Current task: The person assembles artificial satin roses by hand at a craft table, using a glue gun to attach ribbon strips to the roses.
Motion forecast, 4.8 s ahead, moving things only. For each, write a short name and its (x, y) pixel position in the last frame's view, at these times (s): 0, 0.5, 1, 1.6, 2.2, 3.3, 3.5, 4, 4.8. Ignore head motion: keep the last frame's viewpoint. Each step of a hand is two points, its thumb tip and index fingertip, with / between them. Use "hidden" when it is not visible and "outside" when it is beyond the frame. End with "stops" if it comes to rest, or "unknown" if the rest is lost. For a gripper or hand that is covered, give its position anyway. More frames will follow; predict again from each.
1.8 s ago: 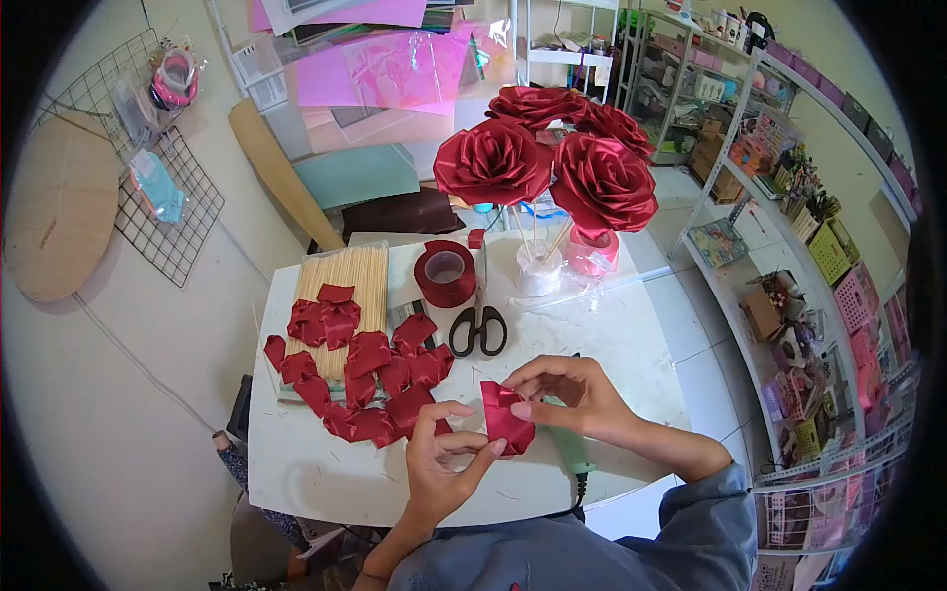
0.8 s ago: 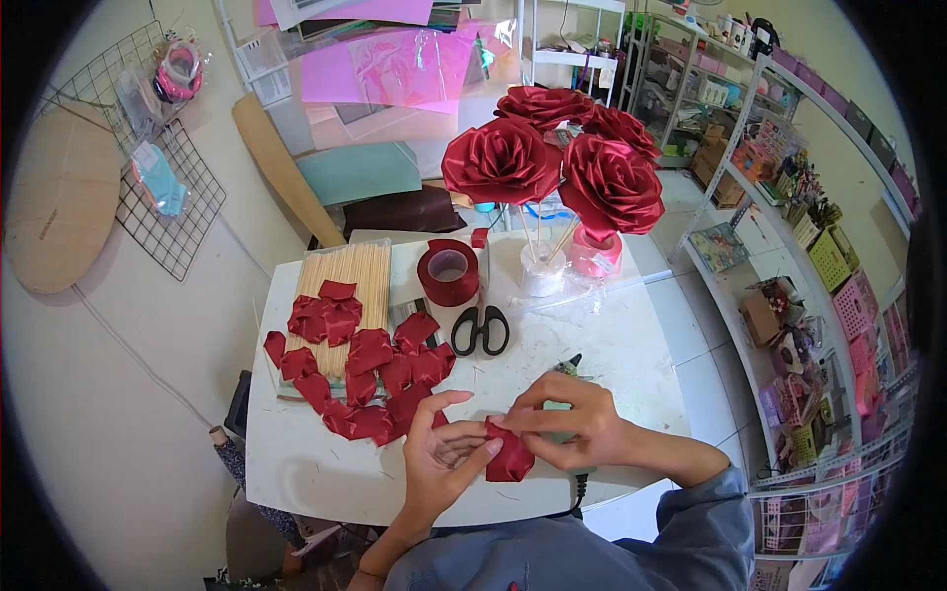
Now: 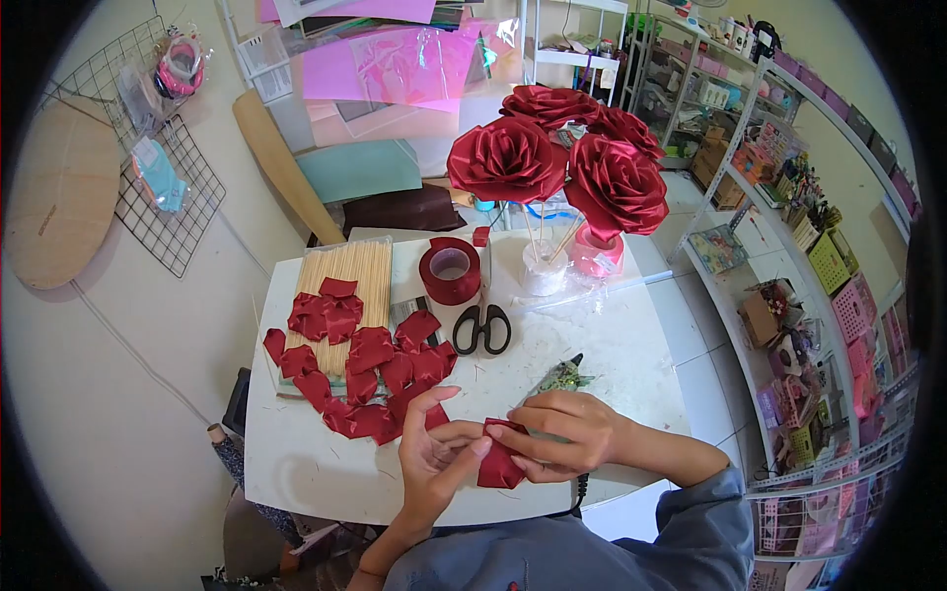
folded red satin petal: (502, 455) (507, 449) (510, 456) (498, 454) (493, 449) (484, 444) (372, 430) (326, 341) (349, 362)
left hand: (489, 442)/(450, 389) (488, 437)/(446, 397) (499, 437)/(491, 421) (478, 435)/(474, 429) (488, 440)/(470, 450) (474, 432)/(464, 435) (399, 415)/(386, 420) (350, 346)/(326, 320) (469, 437)/(465, 402)
right hand: (520, 449)/(503, 429) (519, 434)/(512, 384) (519, 440)/(508, 387) (512, 454)/(497, 384) (513, 456)/(493, 387) (814, 284)/(813, 272) (847, 354)/(850, 340) (632, 419)/(645, 402) (537, 445)/(508, 420)

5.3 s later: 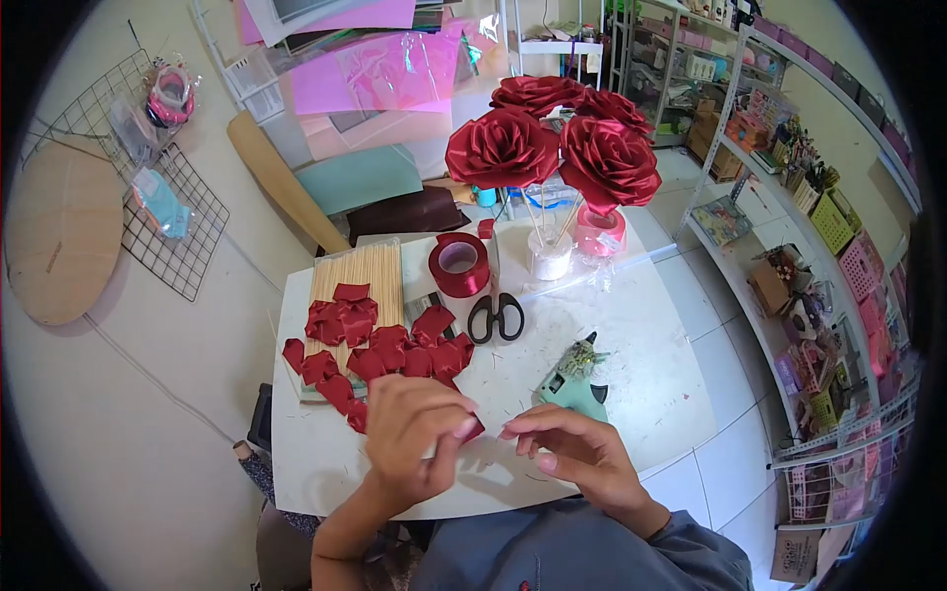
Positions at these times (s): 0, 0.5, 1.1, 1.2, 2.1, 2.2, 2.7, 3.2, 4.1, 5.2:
red satin ribbon strip: (468, 424) (468, 424) (468, 424) (468, 424) (468, 424) (468, 424) (468, 424) (446, 416) (500, 372) (486, 372)
mint green glue gun: (571, 387) (571, 387) (571, 387) (571, 387) (571, 387) (571, 387) (571, 387) (634, 381) (597, 407) (609, 404)
left hand: (469, 423)/(471, 426) (526, 474)/(521, 468) (516, 452)/(505, 461) (519, 453)/(512, 464) (499, 474)/(497, 469) (429, 466)/(417, 474) (433, 412)/(415, 418) (451, 430)/(430, 426) (505, 409)/(495, 374) (498, 409)/(486, 377)
right hand: (535, 466)/(511, 428) (529, 476)/(550, 400) (539, 469)/(559, 401) (535, 473)/(545, 414) (679, 389)/(699, 355) (704, 372)/(713, 354) (570, 431)/(617, 369) (613, 415)/(611, 386) (569, 433)/(566, 413) (574, 433)/(575, 417)

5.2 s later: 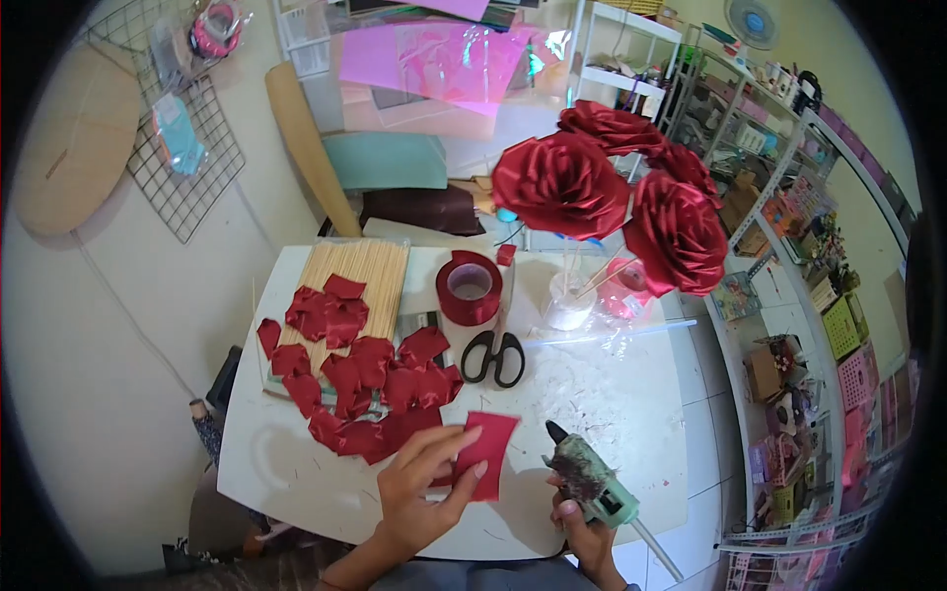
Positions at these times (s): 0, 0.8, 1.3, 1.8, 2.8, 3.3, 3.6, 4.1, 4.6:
red satin ribbon strip: (482, 455) (445, 436) (442, 435) (399, 440) (514, 518) stops
mint green glue gun: (592, 482) (545, 503) (543, 504) (555, 455) (568, 462) stops
left hand: (477, 467)/(473, 432) (453, 452)/(436, 418) (454, 453)/(434, 416) (429, 457)/(390, 400) (501, 523)/(504, 466) (494, 526)/(497, 468) (492, 524)/(492, 468) stops
right hand: (548, 503)/(552, 483) (517, 525)/(522, 502) (514, 524)/(524, 506) (551, 482)/(576, 450) (541, 491)/(545, 478) (532, 502)/(526, 482) (526, 505)/(520, 485) (529, 502)/(519, 482) (555, 495)/(635, 413)

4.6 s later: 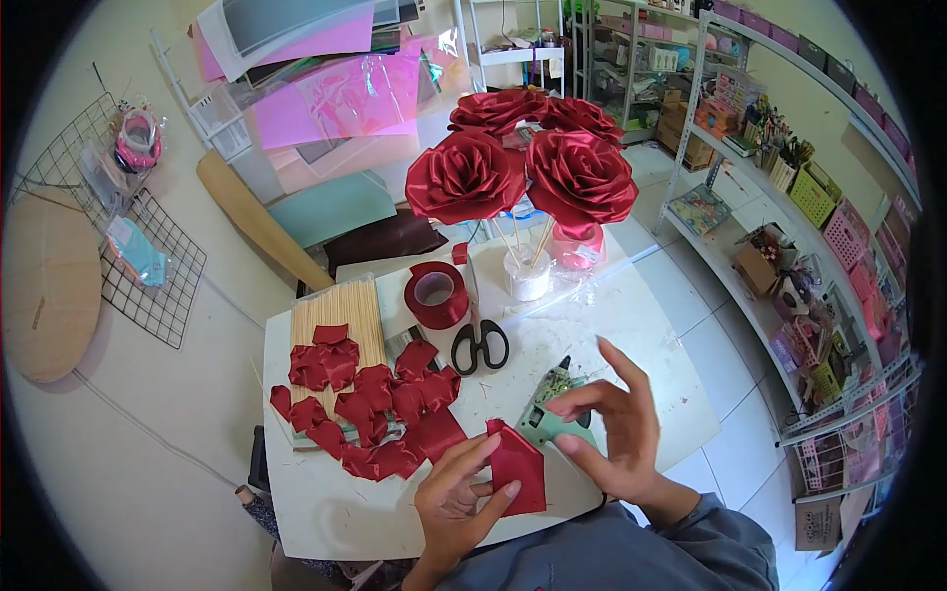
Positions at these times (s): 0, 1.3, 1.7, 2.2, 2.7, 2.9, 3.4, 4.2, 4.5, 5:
red satin ribbon strip: (516, 470) (523, 477) (522, 474) (520, 474) (521, 474) (520, 473) (505, 468) (484, 453) stops
right hand: (557, 440)/(598, 343) (529, 450)/(552, 357) (528, 450)/(549, 354) (523, 449)/(534, 366) (524, 450)/(536, 369) (526, 449)/(539, 367) (538, 446)/(544, 373) (515, 489)/(511, 461) (510, 480)/(508, 454) (513, 477)/(515, 443)

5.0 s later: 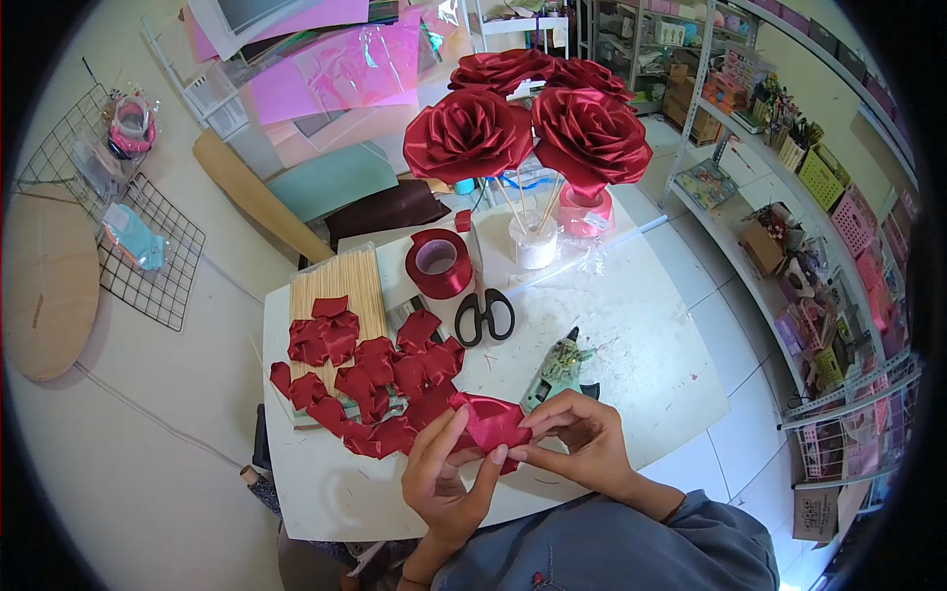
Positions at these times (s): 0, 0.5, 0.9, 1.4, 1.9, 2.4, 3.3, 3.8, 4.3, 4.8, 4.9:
red satin ribbon strip: (490, 427) (465, 426) (482, 428) (483, 427) (490, 432) (491, 431) (482, 461) (476, 457) (517, 436) (522, 450) (498, 440)
left hand: (499, 448)/(459, 408) (473, 442)/(417, 409) (492, 446)/(439, 410) (493, 445)/(440, 407) (504, 449)/(453, 411) (501, 449)/(449, 411) (460, 447)/(387, 413) (442, 450)/(385, 414) (504, 456)/(449, 407) (526, 466)/(527, 428) (514, 457)/(499, 413)
right hand: (520, 456)/(522, 420) (528, 430)/(523, 444) (506, 446)/(496, 448) (532, 451)/(505, 453) (508, 450)/(498, 451) (518, 454)/(496, 438) (496, 476)/(491, 475) (501, 485)/(513, 474) (546, 425)/(555, 417) (549, 427)/(555, 408) (554, 428)/(593, 369)

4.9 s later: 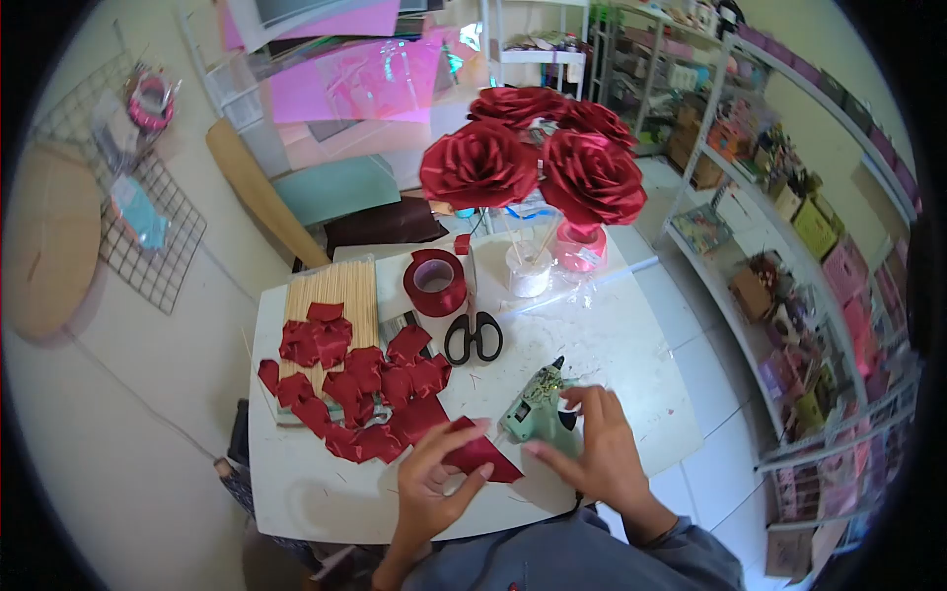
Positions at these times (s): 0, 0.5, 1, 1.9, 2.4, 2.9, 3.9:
red satin ribbon strip: (478, 454) (445, 437) (452, 433) (452, 436) (442, 434) (436, 434) (496, 466)
mint green glue gun: (540, 411) (541, 417) (541, 445) (524, 451) (539, 456) (528, 461) (530, 404)
left hand: (492, 471)/(481, 427) (457, 444)/(425, 410) (454, 439)/(439, 406) (450, 442)/(442, 409) (437, 436)/(418, 405) (432, 437)/(408, 408) (497, 471)/(479, 422)
right hand: (532, 447)/(573, 395) (556, 452)/(570, 409) (534, 481)/(531, 457) (515, 489)/(517, 468) (535, 492)/(538, 473) (527, 496)/(530, 477) (548, 447)/(549, 405)

